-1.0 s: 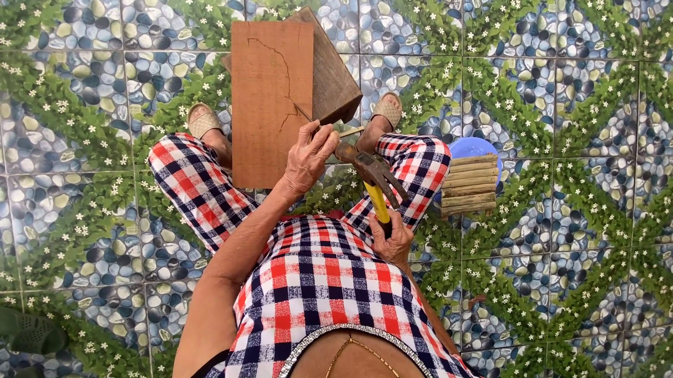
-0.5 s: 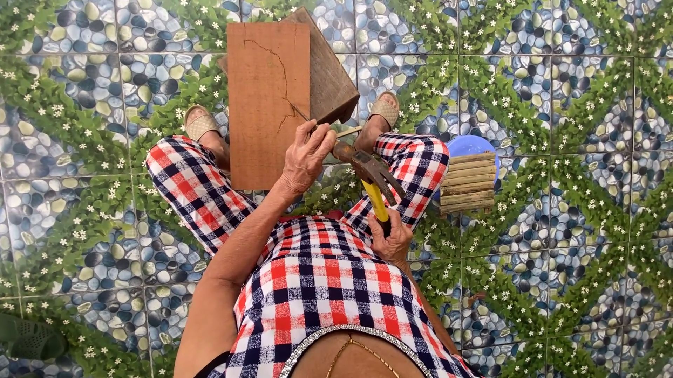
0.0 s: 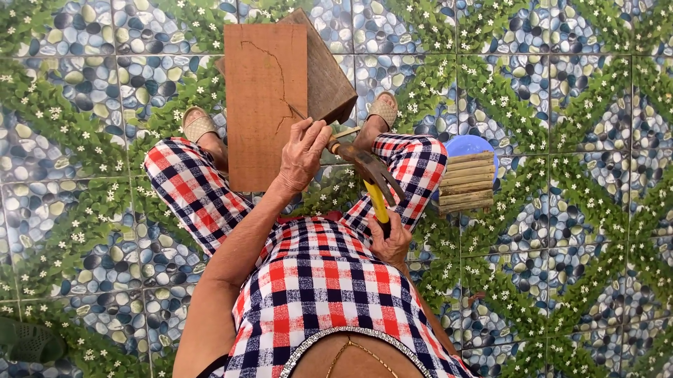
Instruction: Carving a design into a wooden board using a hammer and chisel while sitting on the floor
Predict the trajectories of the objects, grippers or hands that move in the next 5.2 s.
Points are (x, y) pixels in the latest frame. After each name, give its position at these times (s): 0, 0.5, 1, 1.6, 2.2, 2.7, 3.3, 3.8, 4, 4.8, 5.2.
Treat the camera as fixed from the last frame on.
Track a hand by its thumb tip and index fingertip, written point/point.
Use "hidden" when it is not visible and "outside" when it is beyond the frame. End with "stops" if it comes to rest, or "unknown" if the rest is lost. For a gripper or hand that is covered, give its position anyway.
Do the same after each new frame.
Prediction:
claw hammer with yellow and black handle: (373, 194) (372, 194) (383, 184) (341, 127) (325, 141) (379, 119) (379, 177) (374, 178) (373, 177) (343, 155) (337, 162)
wooden-handled chisel: (313, 129) (314, 130) (304, 124) (215, 78) (260, 68) (269, 68) (254, 106) (258, 113) (261, 115) (283, 121) (283, 123)
reddish-brown carved wooden board: (266, 107) (266, 107) (266, 107) (263, 108) (280, 105) (285, 109) stops
left hand: (318, 138)/(328, 130) (318, 137)/(329, 130) (311, 124)/(313, 118) (223, 83)/(216, 85) (267, 75)/(257, 70) (273, 77)/(266, 72) (254, 101)/(244, 89) (263, 115)/(253, 99) (268, 117)/(261, 103) (289, 125)/(288, 119) (301, 123)/(299, 119)
right hand: (372, 220)/(382, 214) (371, 221)/(382, 213) (374, 216)/(381, 214) (316, 158)/(323, 155) (298, 170)/(303, 162) (344, 156)/(347, 156) (371, 205)/(370, 197) (366, 206)/(366, 200) (365, 205)/(366, 200) (356, 187)/(359, 170) (350, 190)/(352, 170)

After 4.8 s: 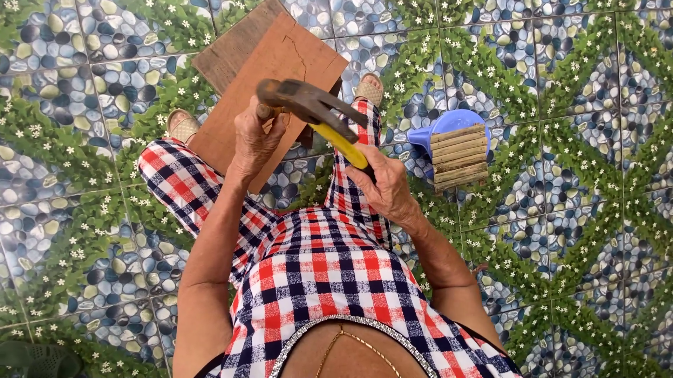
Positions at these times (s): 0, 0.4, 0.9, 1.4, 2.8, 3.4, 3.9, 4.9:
claw hammer with yellow and black handle: (334, 139) (328, 146) (325, 145) (320, 164) (350, 46) (353, 56) (359, 94) (345, 71)
wooden-handled chisel: (269, 110) (269, 112) (271, 116) (274, 113) (219, 25) (219, 51) (229, 47) (210, 70)
reddish-brown carved wooden board: (269, 101) (269, 101) (269, 101) (269, 101) (274, 98) (276, 105) (267, 118) (261, 130)
left hand: (275, 114)/(273, 107) (287, 110)/(285, 106) (290, 110)/(290, 100) (294, 117)/(284, 105) (216, 39)/(217, 34) (234, 43)/(229, 40) (258, 44)/(243, 32) (234, 60)/(223, 50)
right hand: (351, 170)/(352, 152) (344, 173)/(344, 153) (341, 172)/(342, 157) (339, 180)/(339, 166) (335, 70)/(339, 59) (340, 82)/(347, 74) (338, 114)/(345, 111) (330, 96)/(333, 91)

